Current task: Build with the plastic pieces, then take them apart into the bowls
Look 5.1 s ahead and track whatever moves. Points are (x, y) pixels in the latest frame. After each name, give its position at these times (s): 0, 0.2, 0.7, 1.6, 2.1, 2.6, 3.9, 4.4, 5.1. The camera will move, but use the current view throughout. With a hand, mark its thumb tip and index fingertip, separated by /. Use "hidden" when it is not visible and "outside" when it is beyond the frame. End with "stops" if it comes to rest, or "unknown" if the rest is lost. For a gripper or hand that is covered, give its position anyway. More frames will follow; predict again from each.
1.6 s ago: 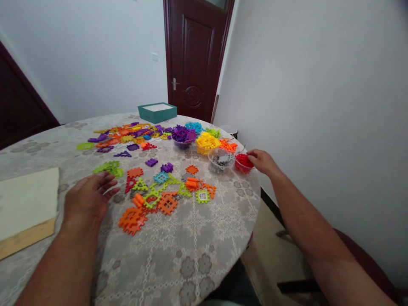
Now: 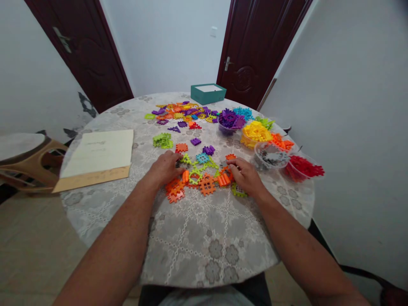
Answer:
gray plastic piece: hidden hidden (181, 165) (180, 163) (181, 161) (175, 149) (185, 162) (200, 170) (240, 151)
gray plastic piece: hidden hidden hidden hidden hidden (209, 180) (210, 170) (203, 171) (240, 151)
left hand: (184, 169)/(183, 159) (184, 170)/(182, 158) (184, 171)/(183, 160) (185, 169)/(180, 161) (186, 161)/(185, 163) (174, 141)/(176, 153) (187, 163)/(187, 157) (206, 177)/(207, 167) (184, 158)/(185, 152)
right hand: (231, 166)/(225, 164) (222, 178)/(216, 173) (215, 189)/(208, 181) (214, 186)/(206, 174) (219, 177)/(212, 170) (221, 172)/(217, 164) (215, 176)/(212, 172) (211, 173)/(210, 169) (245, 157)/(248, 151)

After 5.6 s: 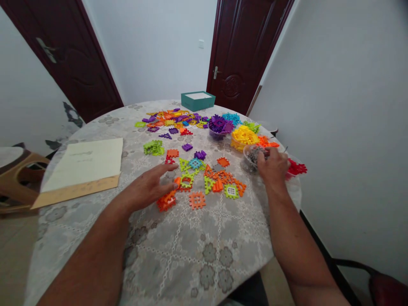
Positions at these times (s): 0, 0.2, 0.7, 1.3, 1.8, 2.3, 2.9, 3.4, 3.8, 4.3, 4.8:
orange ribbed piece: (177, 183) (177, 183) (178, 180) (179, 175) stops
orange window piece: (167, 197) (166, 192) (167, 189) (167, 176) (168, 174) (168, 172) (169, 173) (171, 171) (172, 171) (170, 172) (167, 178)
dark orange square piece: (167, 203) (167, 204) hidden hidden hidden (161, 176) (162, 177) (164, 178) (164, 177) (166, 175) (165, 180)
gray square piece: (217, 168) (217, 168) (217, 168) (217, 169) (216, 168) (225, 153) (255, 153) hidden hidden hidden hidden
left hand: (178, 184)/(179, 168) (173, 196)/(177, 173) (168, 200)/(177, 180) (167, 184)/(172, 169) (168, 181)/(169, 169) (168, 178)/(166, 168) (168, 179)/(167, 172) (169, 180)/(170, 170) (170, 179)/(171, 167) (169, 177)/(172, 160) (173, 182)/(174, 171)
right hand: (263, 153)/(266, 151) (251, 154)/(247, 151) (225, 173)/(213, 168) (219, 173)/(217, 165) (217, 172)/(217, 166) (232, 156)/(226, 153) (263, 153)/(256, 146) (256, 158)/(247, 148) (230, 168)/(223, 163) (208, 179)/(204, 176) (217, 171)/(212, 169)

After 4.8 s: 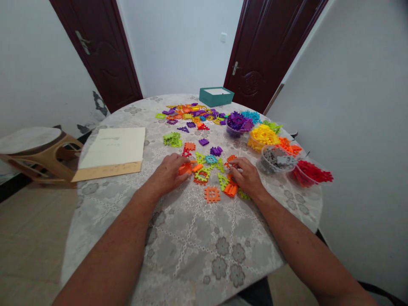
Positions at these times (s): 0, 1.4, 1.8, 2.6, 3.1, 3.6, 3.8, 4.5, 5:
green square piece with white label: (244, 195) (244, 195) (244, 195) (244, 195) (244, 195) (244, 195) (244, 195) (244, 195) (246, 182)
green square frame piece: (202, 175) (183, 161) (184, 162) (195, 163) (188, 162) (192, 163) (196, 166) (188, 162) (188, 163)
green triangle piece: (223, 181) (223, 181) (223, 181) (223, 181) (223, 181) (216, 168) (202, 165) (188, 162) (188, 163)
left hand: (190, 173)/(192, 163) (188, 165)/(186, 152) (191, 166)/(188, 153) (199, 171)/(199, 159) (188, 164)/(188, 152) (190, 166)/(191, 154) (193, 170)/(195, 157) (190, 166)/(191, 155) (191, 167)/(192, 155)
right hand: (233, 168)/(229, 165) (237, 167)/(233, 162) (217, 168)/(220, 163) (201, 177)/(198, 168) (222, 174)/(220, 169) (219, 174)/(216, 165) (210, 172)/(208, 161) (246, 182)/(243, 178) (249, 185)/(248, 188)

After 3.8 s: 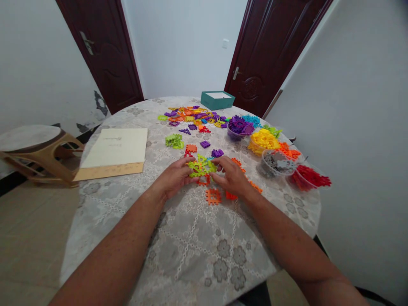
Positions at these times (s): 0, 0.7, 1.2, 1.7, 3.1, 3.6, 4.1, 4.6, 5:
green square piece with white label: (248, 195) (248, 195) (248, 184) (207, 166) (290, 116) (275, 119) hidden hidden hidden
green square frame piece: (198, 167) (191, 163) (191, 165) (199, 169) (285, 118) (273, 121) hidden hidden hidden
green triangle piece: (205, 167) (192, 163) (192, 165) (200, 168) (287, 117) (274, 120) hidden hidden hidden
left hand: (196, 171)/(198, 159) (193, 167)/(194, 157) (194, 168)/(195, 156) (202, 172)/(201, 160) (186, 155)/(182, 152) unknown
right hand: (212, 174)/(210, 163) (248, 184)/(245, 181) (250, 188)/(249, 190) (211, 162)/(209, 168) (286, 123)/(285, 117) (276, 123)/(274, 117) (278, 124)/(275, 124) (253, 141)/(246, 141) (213, 172)/(211, 163)

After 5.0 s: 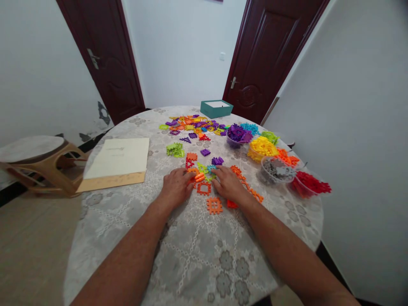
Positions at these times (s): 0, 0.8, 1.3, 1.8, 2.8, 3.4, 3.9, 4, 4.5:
light blue window piece: (211, 169) (208, 179) (219, 170) (224, 165) (222, 167) (224, 165) (263, 118) (261, 115) (245, 126)
orange window piece: (193, 173) (193, 171) (194, 176) (195, 180) (186, 175) stops
left hand: (191, 183)/(196, 175) (196, 188)/(202, 179) (196, 188)/(202, 182) (192, 183)/(201, 176) (184, 179)/(190, 167) (185, 180)/(187, 173) (185, 183)/(185, 173) (185, 183)/(185, 173) (186, 186)/(185, 177)
right hand: (214, 180)/(211, 171) (215, 189)/(214, 187) (226, 168)/(226, 171) (228, 167)/(229, 163) (226, 169)/(227, 164) (227, 165)/(228, 165) (267, 122)/(268, 120) (267, 117)/(267, 116) (251, 125)/(249, 124)

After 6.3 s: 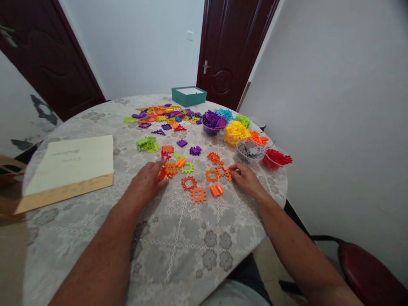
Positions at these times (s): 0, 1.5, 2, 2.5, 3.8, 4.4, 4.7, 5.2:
orange ribbed piece: (216, 190) (198, 159) (167, 167) (149, 160) (216, 153) hidden hidden hidden
orange ribbed piece: (181, 162) (181, 162) (181, 163) (181, 164) (218, 152) hidden hidden hidden
left hand: (167, 178)/(167, 161) (170, 176)/(169, 165) (167, 167)/(166, 162) (148, 160)/(145, 156) (176, 166)/(172, 161) (157, 158)/(155, 160) (155, 159)/(153, 160) (157, 169)/(157, 162)
right hand: (234, 172)/(230, 170) (196, 163)/(194, 159) (179, 172)/(166, 161) (185, 166)/(182, 162) (217, 158)/(216, 147) (261, 135)/(262, 129) (265, 134)/(264, 130) (221, 149)/(216, 146)

